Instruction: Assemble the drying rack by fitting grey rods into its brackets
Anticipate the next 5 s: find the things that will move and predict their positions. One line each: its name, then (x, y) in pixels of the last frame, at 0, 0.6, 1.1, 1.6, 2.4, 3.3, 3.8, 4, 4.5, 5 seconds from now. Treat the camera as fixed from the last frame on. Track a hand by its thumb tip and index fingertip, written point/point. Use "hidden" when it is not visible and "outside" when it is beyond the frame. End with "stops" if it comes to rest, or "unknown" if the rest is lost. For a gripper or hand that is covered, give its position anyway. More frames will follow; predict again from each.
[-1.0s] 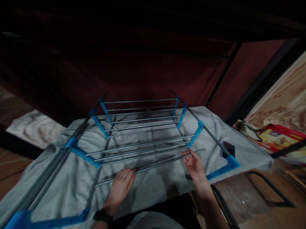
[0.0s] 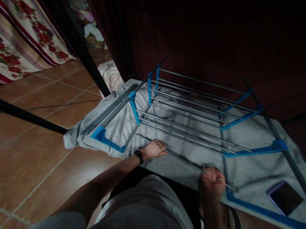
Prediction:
left hand: (168, 155)/(164, 150) (168, 154)/(164, 150) (168, 155)/(164, 150) (167, 155)/(163, 151) (164, 151)/(164, 150) (164, 151)/(165, 150) (164, 151)/(165, 149) (164, 151)/(165, 149) (163, 150)/(163, 150) (161, 149)/(162, 149)
right hand: (217, 172)/(219, 179) (217, 172)/(219, 179) (217, 173)/(219, 176) (216, 173)/(218, 174) (216, 168)/(217, 170) (214, 170)/(217, 171) (214, 169)/(218, 170) (215, 168)/(218, 170) (215, 168)/(217, 172) (213, 166)/(214, 170)

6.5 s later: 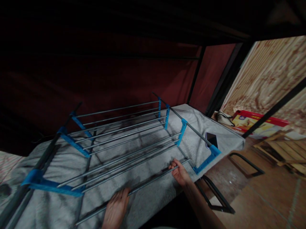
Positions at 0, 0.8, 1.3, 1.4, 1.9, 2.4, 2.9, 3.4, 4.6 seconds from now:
right hand: (174, 160)/(176, 164) (175, 163)/(174, 161) (175, 162)/(177, 165) (175, 162)/(176, 165) (175, 163)/(174, 163) (175, 162)/(175, 163) (175, 163)/(174, 162) (175, 164)/(175, 162) (176, 157)/(176, 155)

